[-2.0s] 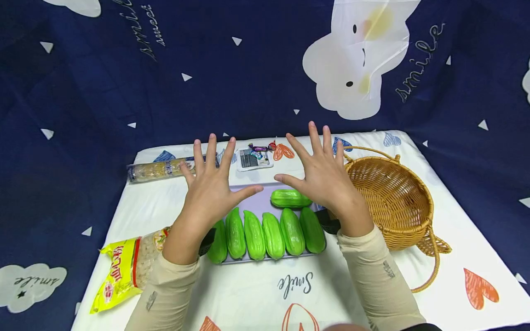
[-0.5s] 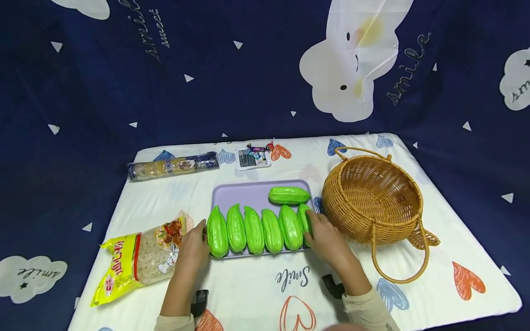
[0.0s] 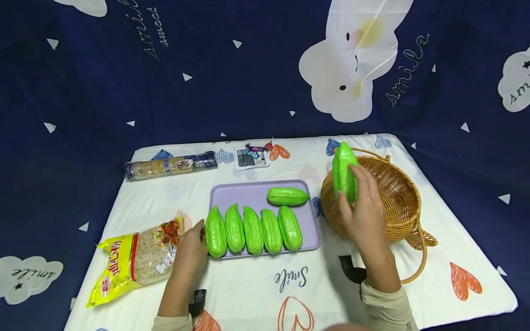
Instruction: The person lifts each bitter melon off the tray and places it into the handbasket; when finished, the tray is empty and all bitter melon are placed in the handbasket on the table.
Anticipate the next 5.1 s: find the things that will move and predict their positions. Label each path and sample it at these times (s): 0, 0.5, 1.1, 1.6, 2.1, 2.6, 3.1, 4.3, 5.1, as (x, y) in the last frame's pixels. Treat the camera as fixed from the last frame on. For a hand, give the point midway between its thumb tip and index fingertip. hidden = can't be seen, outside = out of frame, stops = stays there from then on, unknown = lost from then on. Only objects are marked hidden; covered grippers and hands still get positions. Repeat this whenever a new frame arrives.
green bitter melon: (344, 173) (353, 182) (359, 192) (365, 204) stops
green bitter melon: (289, 228) (289, 228) (289, 228) (289, 228) (289, 226) (290, 224) (338, 174) (350, 186) (350, 186)
right hand: (338, 182) (351, 183) (352, 182) (308, 205) (286, 227) (288, 224) (336, 183) (324, 191) (264, 237)

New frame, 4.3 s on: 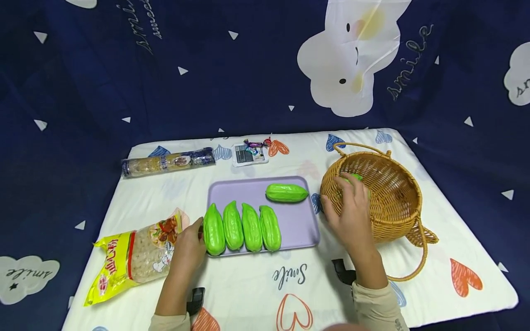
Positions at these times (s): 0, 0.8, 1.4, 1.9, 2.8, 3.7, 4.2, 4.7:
green bitter melon: (270, 228) (269, 228) (272, 228) (316, 183) (350, 187) (357, 198) stops
green bitter melon: (252, 227) (252, 227) (252, 227) (252, 227) (252, 227) (256, 227) (258, 227) (264, 222)
right hand: (323, 188) (263, 235) (268, 232) (317, 194) (347, 184) (251, 239) (251, 237) (263, 231)

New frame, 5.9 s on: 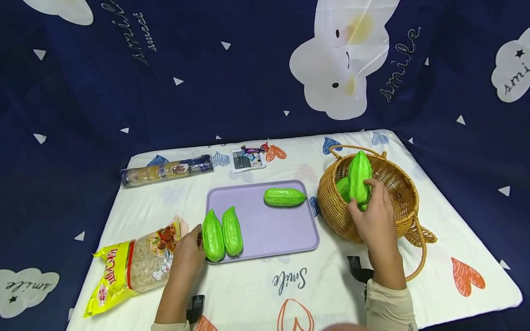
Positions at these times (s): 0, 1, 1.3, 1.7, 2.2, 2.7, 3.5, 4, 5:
green bitter melon: (359, 179) (362, 204) stops
green bitter melon: (232, 232) (232, 232) (231, 232) (232, 233) (230, 231) (273, 192) (355, 179) (360, 181) (360, 181)
right hand: (357, 190) (243, 227) (228, 237) (226, 240) (226, 238) (273, 201) (356, 182) (317, 186) (207, 246)

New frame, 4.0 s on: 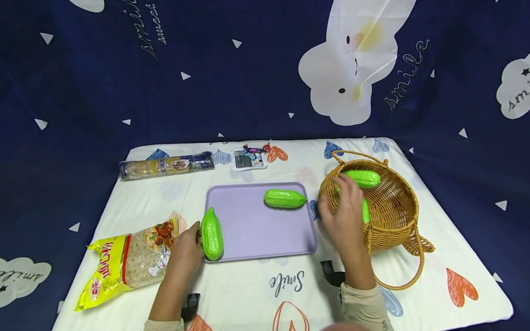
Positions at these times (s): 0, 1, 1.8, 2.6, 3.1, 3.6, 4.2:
green bitter melon: (212, 234) (212, 234) (216, 232) (368, 175) (362, 188) (355, 184) (355, 184)
right hand: (320, 189) (206, 245) (209, 243) (354, 187) (354, 195) (296, 188) (278, 196)

